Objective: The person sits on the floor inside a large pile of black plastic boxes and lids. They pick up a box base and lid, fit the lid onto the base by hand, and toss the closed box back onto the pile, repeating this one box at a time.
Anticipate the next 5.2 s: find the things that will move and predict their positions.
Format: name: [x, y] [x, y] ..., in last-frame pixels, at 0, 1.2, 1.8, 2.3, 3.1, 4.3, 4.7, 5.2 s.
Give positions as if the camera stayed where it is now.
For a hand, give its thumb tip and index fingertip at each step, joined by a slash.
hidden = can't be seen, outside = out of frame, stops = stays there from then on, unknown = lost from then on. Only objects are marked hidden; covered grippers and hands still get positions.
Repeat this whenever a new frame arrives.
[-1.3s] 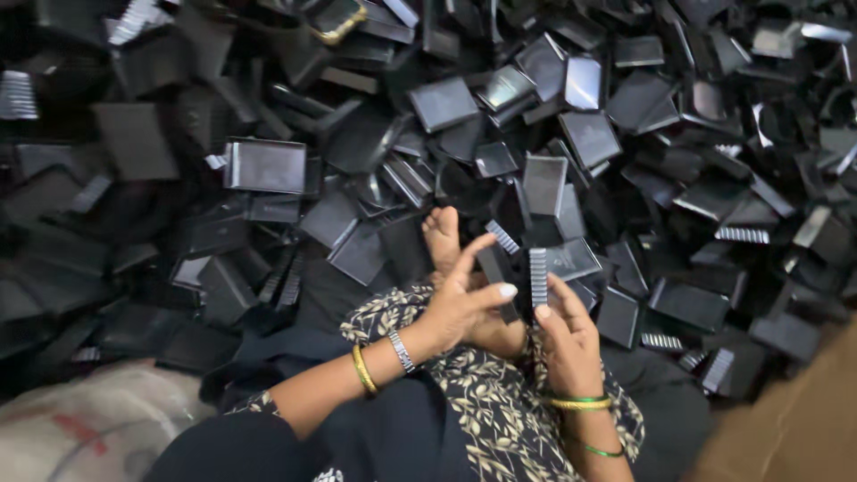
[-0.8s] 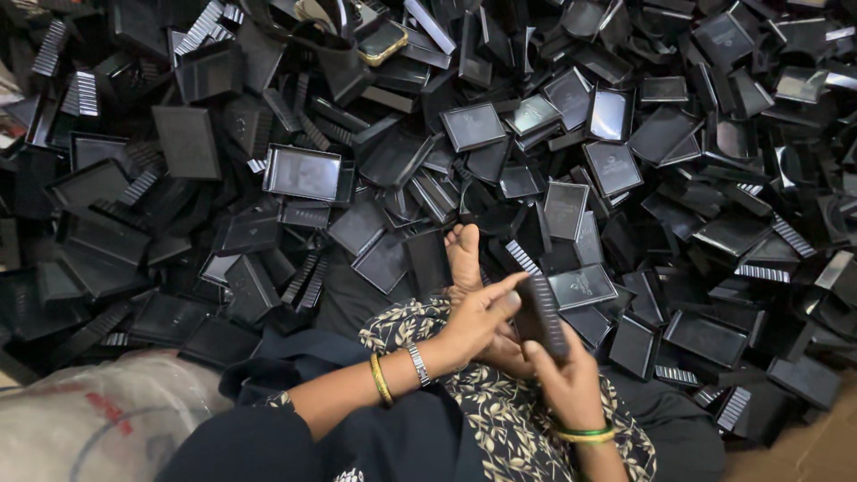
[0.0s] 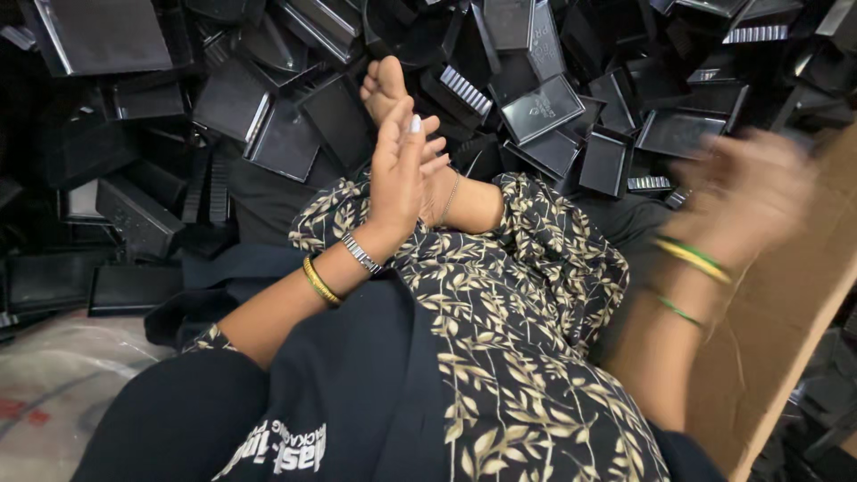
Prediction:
black plastic box lid: hidden [440, 155] [463, 156] [468, 162] [469, 181] hidden hidden hidden
black ribbed box base: hidden [519, 170] [499, 146] [490, 154] [488, 175] hidden hidden hidden
black plastic box lid: hidden hidden hidden hidden hidden hidden [491, 81] [470, 186]
black plastic box base: hidden hidden hidden hidden hidden hidden [487, 99] [458, 195]
left hand: [412, 125]/[412, 103] [407, 121]/[437, 106] [453, 146]/[457, 108] [461, 152]/[460, 112] [449, 156]/[463, 139] [436, 148]/[438, 126] [428, 145]/[432, 126] [435, 148]/[458, 152]
right hand: [733, 142]/[740, 133] [529, 189]/[535, 147] [497, 187]/[501, 147] [503, 182]/[500, 144] [493, 197]/[486, 165] [441, 116]/[458, 97] [496, 107]/[500, 110] [490, 162]/[468, 156]

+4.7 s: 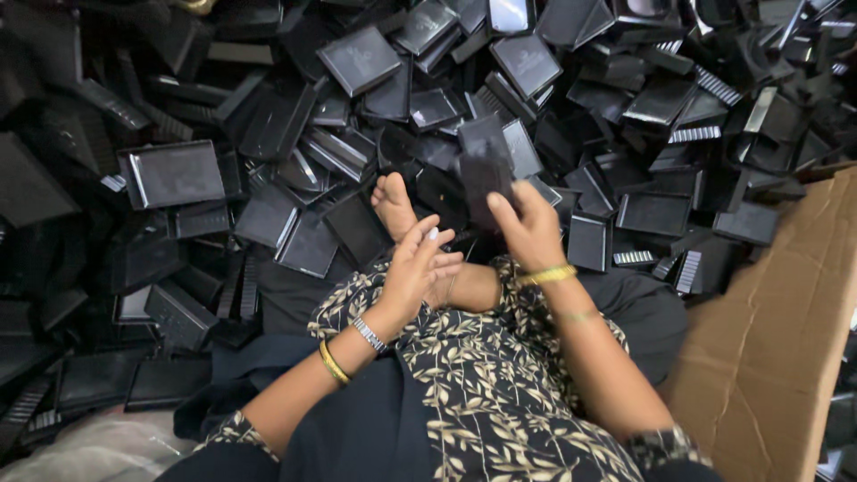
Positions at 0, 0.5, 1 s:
black plastic box lid: [485, 181] [473, 271] [498, 256]
black plastic box base: [482, 195] [462, 280] [469, 265]
left hand: [433, 236]/[436, 218] [439, 238]/[461, 240] [461, 260]/[464, 219]
right hand: [491, 202]/[495, 203] [488, 251]/[468, 245] [516, 247]/[514, 223]

